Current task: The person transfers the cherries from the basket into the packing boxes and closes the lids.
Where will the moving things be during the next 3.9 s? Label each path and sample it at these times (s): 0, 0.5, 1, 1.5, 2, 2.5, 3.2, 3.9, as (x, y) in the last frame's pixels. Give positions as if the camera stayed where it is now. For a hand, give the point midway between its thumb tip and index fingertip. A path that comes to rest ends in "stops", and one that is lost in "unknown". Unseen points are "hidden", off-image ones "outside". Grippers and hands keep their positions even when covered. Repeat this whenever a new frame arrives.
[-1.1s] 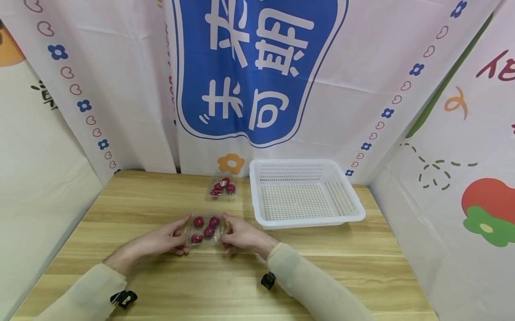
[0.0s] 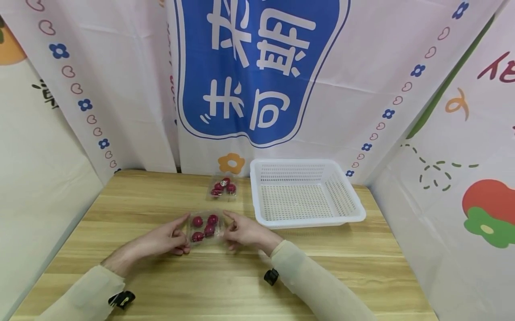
left hand: (179, 225) (180, 224) (181, 225) (181, 224) (182, 224) (184, 215) stops

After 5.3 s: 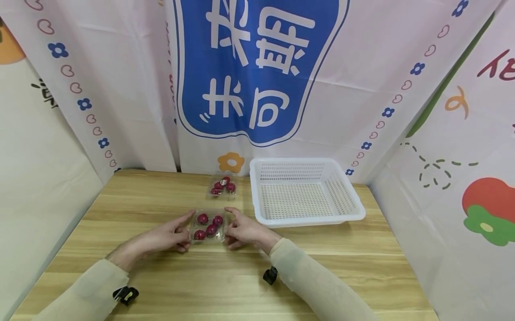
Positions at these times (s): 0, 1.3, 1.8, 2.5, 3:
left hand: (185, 223) (175, 218) (181, 218) stops

